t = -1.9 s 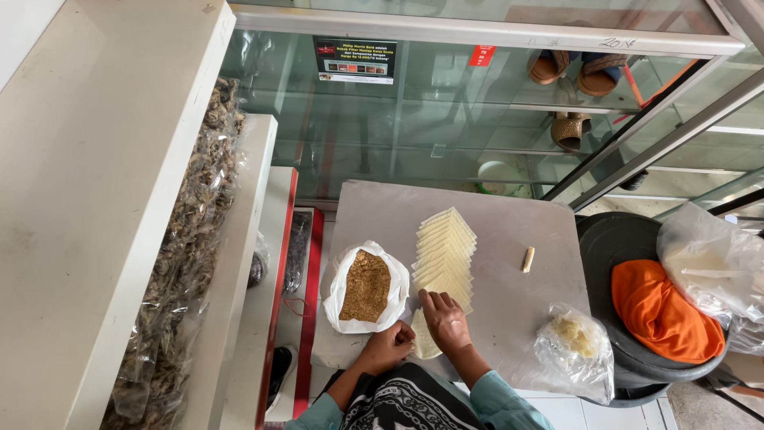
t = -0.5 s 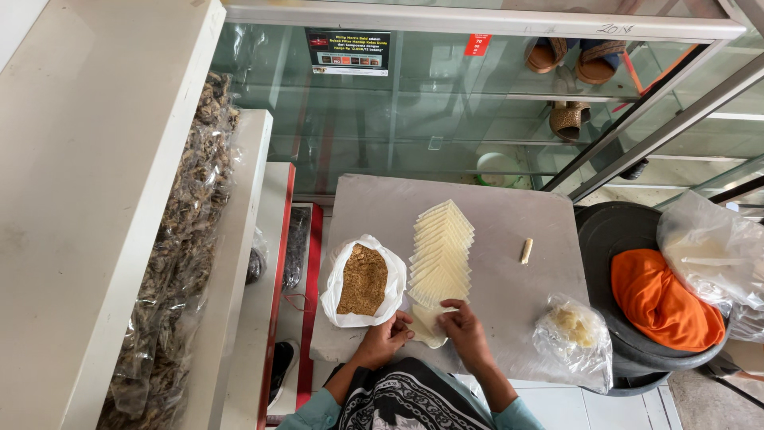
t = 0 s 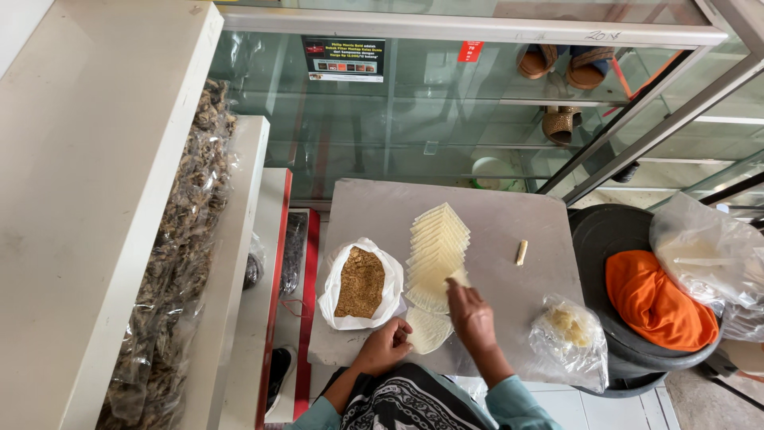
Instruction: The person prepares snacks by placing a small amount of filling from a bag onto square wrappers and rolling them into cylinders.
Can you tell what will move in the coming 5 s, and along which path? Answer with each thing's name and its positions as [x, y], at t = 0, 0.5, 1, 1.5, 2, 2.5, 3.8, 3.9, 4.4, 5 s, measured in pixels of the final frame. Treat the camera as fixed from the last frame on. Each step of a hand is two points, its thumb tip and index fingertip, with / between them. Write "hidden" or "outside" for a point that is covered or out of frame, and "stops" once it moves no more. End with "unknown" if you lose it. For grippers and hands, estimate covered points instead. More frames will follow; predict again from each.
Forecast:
thin pale pastry wrapper: hidden hidden hidden hidden hidden [425, 332] [420, 343] [428, 329] [446, 330] [436, 315]
thin pale pastry wrapper: [427, 331] [427, 331] [427, 331] [420, 333] [423, 316] [433, 296] [439, 302] [439, 302] [439, 302] hidden
left hand: [411, 348]/[409, 333] [406, 351]/[404, 339] [403, 349]/[401, 336] [406, 340]/[401, 328] [410, 339]/[402, 322] [404, 346]/[400, 340] [421, 354]/[423, 343] [426, 349]/[431, 333] [436, 342]/[445, 325] [418, 325]/[426, 307]
right hand: [449, 291]/[449, 279] [431, 310]/[425, 291] [427, 313]/[418, 293] [415, 353]/[415, 322] [431, 327]/[434, 313] [452, 299]/[450, 282] [442, 321]/[449, 303] [452, 319]/[456, 304] [457, 321]/[461, 302] [449, 313]/[458, 296]

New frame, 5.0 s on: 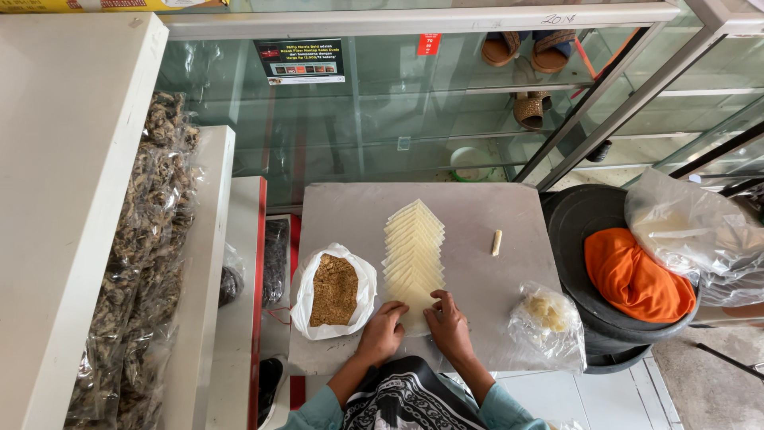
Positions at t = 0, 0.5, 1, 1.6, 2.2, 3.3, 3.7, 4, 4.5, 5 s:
left hand: [398, 326]/[405, 307] [399, 327]/[405, 309] [404, 330]/[405, 308] [408, 345]/[411, 326] [412, 347]/[413, 320] [413, 344]/[414, 318] unknown
right hand: [427, 311]/[435, 293] [430, 310]/[438, 294] [484, 313]/[493, 304] [566, 315]/[570, 313] [558, 320]/[562, 313] [530, 319]/[559, 314] [525, 327]/[548, 318] [524, 328]/[546, 320] [505, 317]/[491, 303] [435, 308]/[417, 293]

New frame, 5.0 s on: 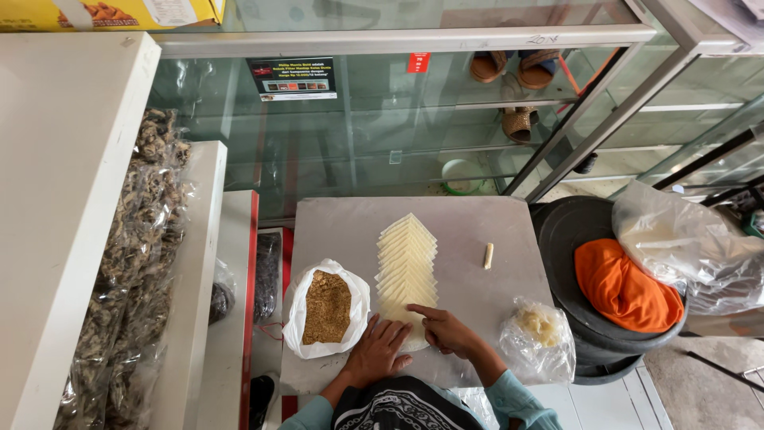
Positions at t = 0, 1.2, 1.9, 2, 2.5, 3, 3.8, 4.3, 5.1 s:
left hand: [409, 361]/[408, 326] [416, 365]/[413, 323] [416, 360]/[412, 328] [417, 349]/[411, 328] [409, 324]/[408, 301] [404, 302]/[400, 294] [408, 271]/[405, 267] stops
right hand: [428, 322]/[410, 307] [426, 331]/[409, 306] [419, 326]/[405, 305] [417, 319]/[404, 300] [416, 296]/[405, 275] [417, 275]/[408, 253] [418, 246]/[409, 229] [417, 233]/[410, 216] [416, 221]/[416, 200]

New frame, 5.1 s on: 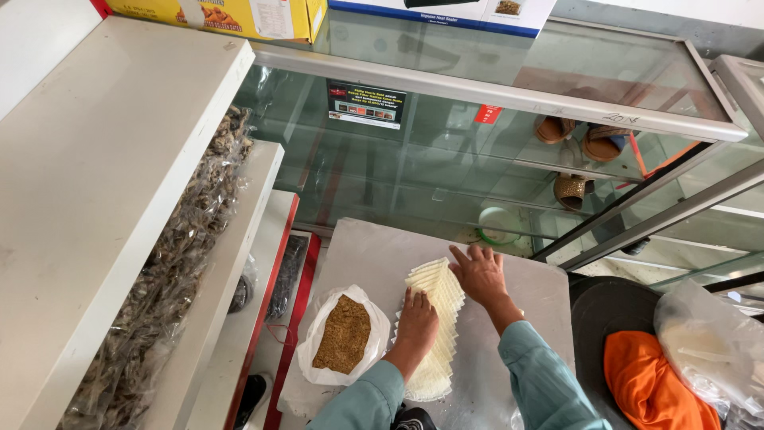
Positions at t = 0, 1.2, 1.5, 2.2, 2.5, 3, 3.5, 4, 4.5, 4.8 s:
clear plastic bag of pale paste: [574, 418] [574, 418] [574, 418] [574, 418] [574, 418] [574, 418] [574, 418] outside outside outside
left hand: [429, 319]/[426, 304] [430, 317]/[428, 304] [430, 314]/[426, 304] [442, 300]/[432, 277] [448, 295]/[431, 286] [445, 294]/[431, 288] [454, 305]/[446, 298] outside [523, 429]/outside [519, 421]/[529, 426]
right hand: [450, 266]/[454, 244] [454, 288]/[457, 263] [454, 289]/[448, 267] [450, 278]/[443, 260] [450, 272]/[441, 255] [467, 277]/[466, 256] [552, 428]/[514, 395] outside outside outside

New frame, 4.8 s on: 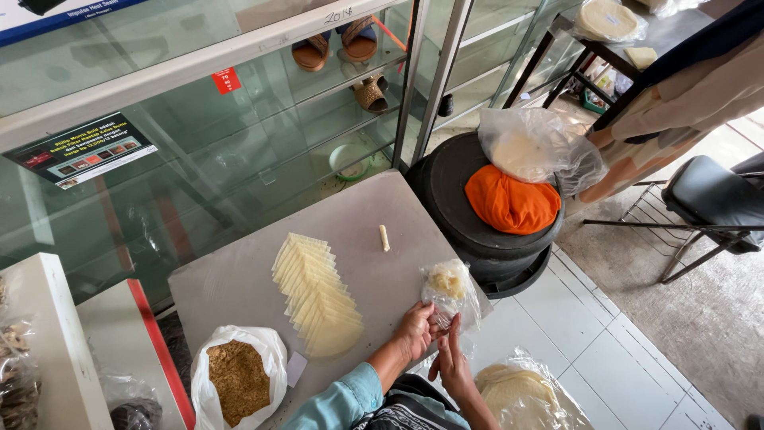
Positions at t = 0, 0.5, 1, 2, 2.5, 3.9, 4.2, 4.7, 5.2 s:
left hand: [430, 304]/[439, 302] [428, 294]/[433, 295] [410, 338]/[413, 332] [338, 376]/[333, 359] [333, 377]/[328, 361] [318, 364]/[315, 355] [324, 367]/[320, 358] [323, 369]/[320, 360] [319, 367]/[314, 357]
right hand: [442, 337]/[462, 312] [449, 356]/[456, 327] [450, 337]/[467, 314] [253, 395]/[223, 355] [250, 373]/[203, 367] [330, 330]/[318, 304] [266, 378]/[241, 345] [255, 368]/[227, 351] [243, 366]/[236, 331]

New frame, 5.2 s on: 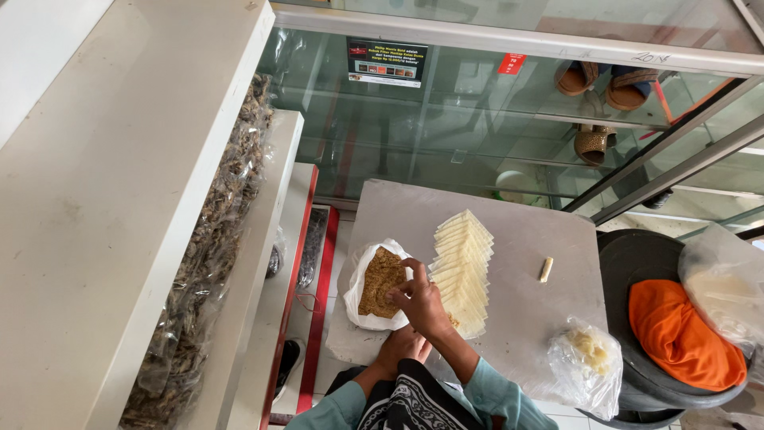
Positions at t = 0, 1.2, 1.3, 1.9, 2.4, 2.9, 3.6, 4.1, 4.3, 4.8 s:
left hand: [432, 340]/[432, 328] [437, 331]/[439, 308] [437, 331]/[439, 312] [434, 325]/[428, 319] [450, 325]/[450, 315] [457, 328]/[463, 317] [452, 329]/[455, 311] [450, 329]/[452, 315] [456, 327]/[454, 315] [457, 324]/[456, 315]
right hand: [392, 294]/[404, 263] [464, 319]/[471, 297] [463, 321]/[470, 298] [481, 336]/[491, 316] [475, 330]/[490, 315] [475, 328]/[491, 312] [467, 330]/[478, 311] [459, 330]/[475, 309] [462, 331]/[473, 310] [477, 329]/[490, 314]

